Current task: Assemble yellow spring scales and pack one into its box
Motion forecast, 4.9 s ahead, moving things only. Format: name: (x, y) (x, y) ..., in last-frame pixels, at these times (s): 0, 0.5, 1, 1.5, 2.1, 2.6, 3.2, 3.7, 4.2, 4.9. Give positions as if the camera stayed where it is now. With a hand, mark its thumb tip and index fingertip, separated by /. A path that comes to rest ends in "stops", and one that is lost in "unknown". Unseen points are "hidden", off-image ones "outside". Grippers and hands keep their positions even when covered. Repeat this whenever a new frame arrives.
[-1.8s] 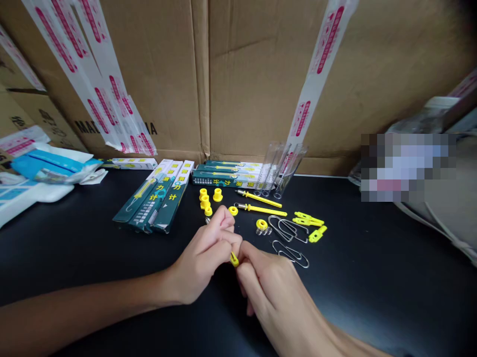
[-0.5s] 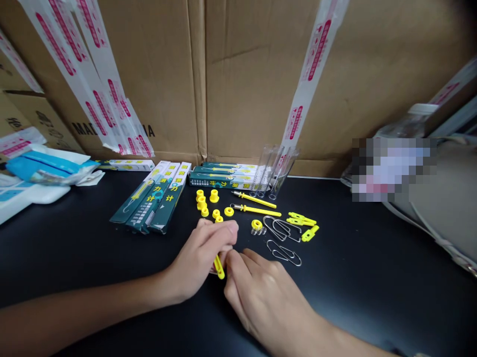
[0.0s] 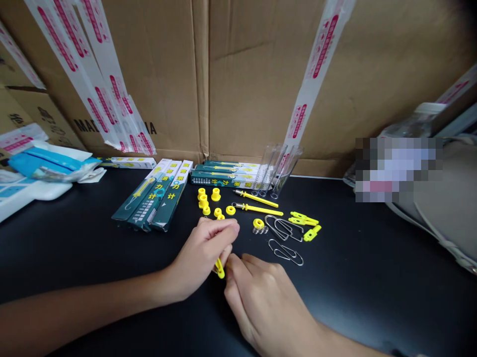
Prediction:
yellow scale rod with spring and collar: (218, 266) (216, 262) (217, 262) (219, 266) (221, 272) (233, 247) (233, 269) (232, 273) (230, 286) (231, 283)
metal wire hook: hidden hidden hidden hidden hidden (250, 246) (244, 261) (241, 271) (234, 291) (238, 282)
left hand: (243, 226)/(220, 251) (236, 225)/(213, 246) (231, 223)/(214, 246) (228, 220)/(215, 242) (230, 219)/(218, 249) (260, 269)/(246, 237) (237, 263)/(228, 277) (231, 276)/(215, 278) (244, 293)/(215, 296) (234, 263)/(210, 288)
right hand: (233, 272)/(224, 286) (234, 271)/(223, 281) (231, 266)/(221, 269) (237, 272)/(212, 271) (220, 276)/(214, 280) (245, 259)/(247, 253) (246, 255)/(241, 257) (260, 272)/(245, 264) (279, 310)/(242, 289) (252, 289)/(246, 287)

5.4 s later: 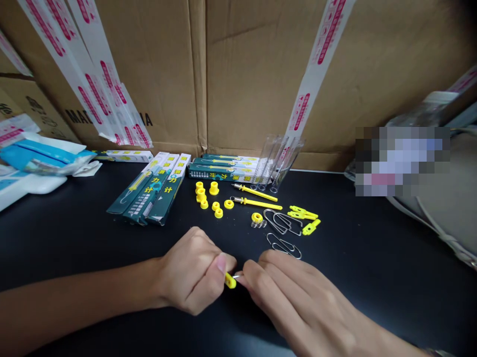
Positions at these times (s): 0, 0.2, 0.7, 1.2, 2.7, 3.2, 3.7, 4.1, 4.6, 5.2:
yellow scale rod with spring and collar: (229, 281) (230, 283) (235, 271) (242, 240) (235, 248) (238, 253) (208, 228) (222, 220) (233, 219) (233, 221)
metal wire hook: (236, 277) (237, 279) (236, 277) (250, 260) (250, 264) (270, 258) hidden hidden hidden hidden
left hand: (227, 265)/(209, 283) (228, 269)/(212, 287) (231, 265)/(227, 288) (234, 240)/(241, 256) (228, 235)/(233, 251) (234, 247)/(232, 256) (236, 252)/(251, 252) (235, 292)/(233, 298) (236, 211)/(228, 204) (241, 214)/(239, 212)
right hand: (257, 286)/(247, 291) (258, 289)/(245, 293) (258, 263)/(243, 282) (238, 270)/(230, 233) (242, 276)/(245, 300) (239, 258)/(245, 294) (232, 261)/(237, 294) (247, 234)/(239, 256) (226, 248)/(221, 263) (223, 261)/(228, 265)

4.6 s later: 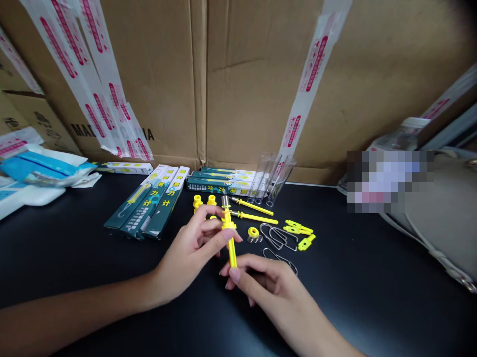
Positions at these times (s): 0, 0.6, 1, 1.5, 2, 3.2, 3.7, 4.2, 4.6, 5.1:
yellow scale rod with spring and collar: (230, 236) (229, 237) (237, 229) (229, 230) (228, 241) (226, 242) (221, 243) (211, 244) (218, 228) (222, 229)
metal wire hook: hidden hidden hidden hidden (230, 297) (228, 300) (222, 296) (208, 291) (203, 293) (201, 292)
left hand: (233, 228)/(226, 220) (238, 231)/(236, 228) (246, 250)/(243, 242) (231, 225)/(236, 233) (235, 231)/(234, 234) (234, 227)/(231, 236) (231, 225)/(229, 236) (229, 218)/(221, 246) (230, 225)/(233, 233) (228, 230)/(235, 238)
right hand: (223, 266)/(218, 281) (219, 280)/(224, 283) (227, 268)/(228, 289) (228, 268)/(222, 259) (222, 276)/(225, 281) (220, 275)/(220, 277) (223, 266)/(214, 273) (294, 214)/(287, 213) (294, 228)/(287, 218) (298, 231)/(293, 228)

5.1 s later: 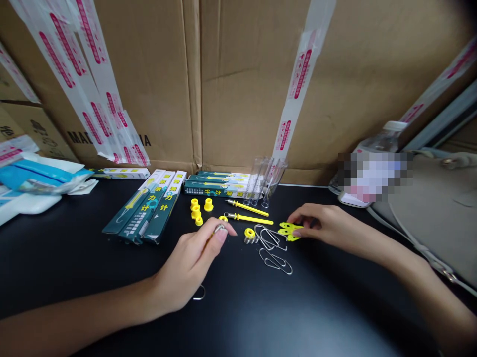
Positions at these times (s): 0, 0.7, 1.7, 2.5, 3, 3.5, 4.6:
yellow scale rod with spring and collar: (219, 231) (227, 245) (208, 254) (202, 260) (203, 261) (204, 262) (210, 260)
metal wire hook: (200, 293) hidden hidden (158, 262) (160, 261) (162, 259) hidden
flat yellow slotted hanger tab: (292, 227) (286, 230) (227, 233) (232, 242) (238, 250) (237, 252) (237, 240)
left hand: (224, 232)/(232, 239) (227, 249)/(223, 267) (223, 255)/(228, 264) (216, 260)/(208, 278) (216, 260)/(211, 282) (215, 261)/(211, 286) (222, 264)/(221, 279)
right hand: (292, 231)/(287, 228) (292, 226)/(292, 230) (243, 249)/(235, 248) (239, 261)/(233, 264) (239, 272)/(236, 271) (238, 273)/(234, 271) (246, 266)/(235, 255)

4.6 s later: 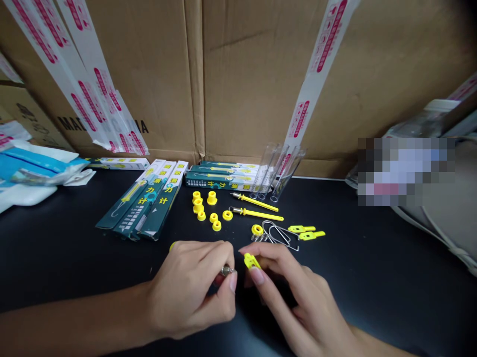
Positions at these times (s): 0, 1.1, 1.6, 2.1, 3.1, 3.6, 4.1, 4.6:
yellow scale rod with spring and collar: (212, 264) (223, 263) (220, 259) (220, 256) (211, 248) stops
metal wire hook: hidden (149, 274) (150, 271) (151, 271) (168, 247) (170, 242) stops
flat yellow slotted hanger tab: (253, 263) (255, 264) (271, 255) (272, 260) (270, 261) (266, 263) (263, 259) (263, 258)
left hand: (227, 269)/(225, 288) (240, 258)/(240, 266) (236, 255)/(242, 260) (237, 254)/(241, 260) (234, 258)/(235, 272) (230, 260)/(232, 276) (229, 259)/(231, 275) (232, 258)/(232, 278)
right hand: (255, 273)/(242, 260) (258, 268)/(250, 264) (262, 252)/(252, 252) (254, 260)/(246, 261) (247, 259)/(245, 267) (243, 261)/(240, 273) (242, 253)/(245, 277) (243, 256)/(248, 280)

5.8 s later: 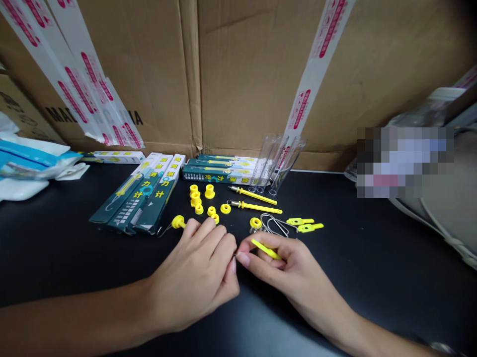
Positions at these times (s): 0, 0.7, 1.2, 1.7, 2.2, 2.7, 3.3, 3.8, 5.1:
yellow scale rod with spring and collar: (206, 239) (209, 237) (210, 242) (211, 246) (210, 243) (209, 245) (208, 249) (210, 249) (203, 244)
metal wire hook: (164, 231) (166, 231) (160, 236) (163, 236) (162, 236) (160, 237) (156, 241) (157, 241) (153, 242)
flat yellow slotted hanger tab: (265, 249) (271, 250) (272, 245) (274, 253) (275, 253) (272, 268) (266, 278) (265, 275) (263, 273)
left hand: (225, 252)/(229, 263) (231, 248)/(235, 268) (240, 243)/(240, 245) (242, 252)/(243, 259) (241, 249)/(244, 256) (239, 251)/(237, 266) (234, 253)/(232, 272) (228, 254)/(231, 274) (227, 244)/(227, 268)
right hand: (234, 252)/(238, 266) (244, 249)/(238, 253) (249, 242)/(243, 251) (254, 248)/(242, 253) (255, 250)/(247, 257) (252, 261)/(243, 265) (255, 271)/(242, 270) (247, 269)/(239, 271) (262, 271)/(262, 285)

